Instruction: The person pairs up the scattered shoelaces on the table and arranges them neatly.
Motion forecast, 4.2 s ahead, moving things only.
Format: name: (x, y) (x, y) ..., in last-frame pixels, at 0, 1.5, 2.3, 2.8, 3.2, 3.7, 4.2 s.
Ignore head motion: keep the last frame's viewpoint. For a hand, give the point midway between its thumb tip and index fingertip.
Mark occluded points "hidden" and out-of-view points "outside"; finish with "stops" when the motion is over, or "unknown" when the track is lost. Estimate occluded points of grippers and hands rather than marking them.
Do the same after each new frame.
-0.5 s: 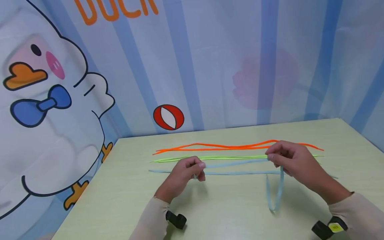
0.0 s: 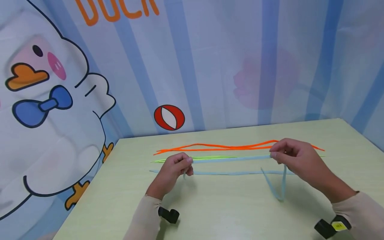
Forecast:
light blue shoelace: (243, 159) (229, 152) (230, 156) (231, 162) (232, 167) (233, 169) (233, 171)
left hand: (190, 159) (170, 154) (168, 155) (167, 158) (167, 162) (165, 164) (164, 165)
right hand: (265, 151) (276, 143) (282, 146) (288, 151) (290, 156) (293, 157) (299, 162)

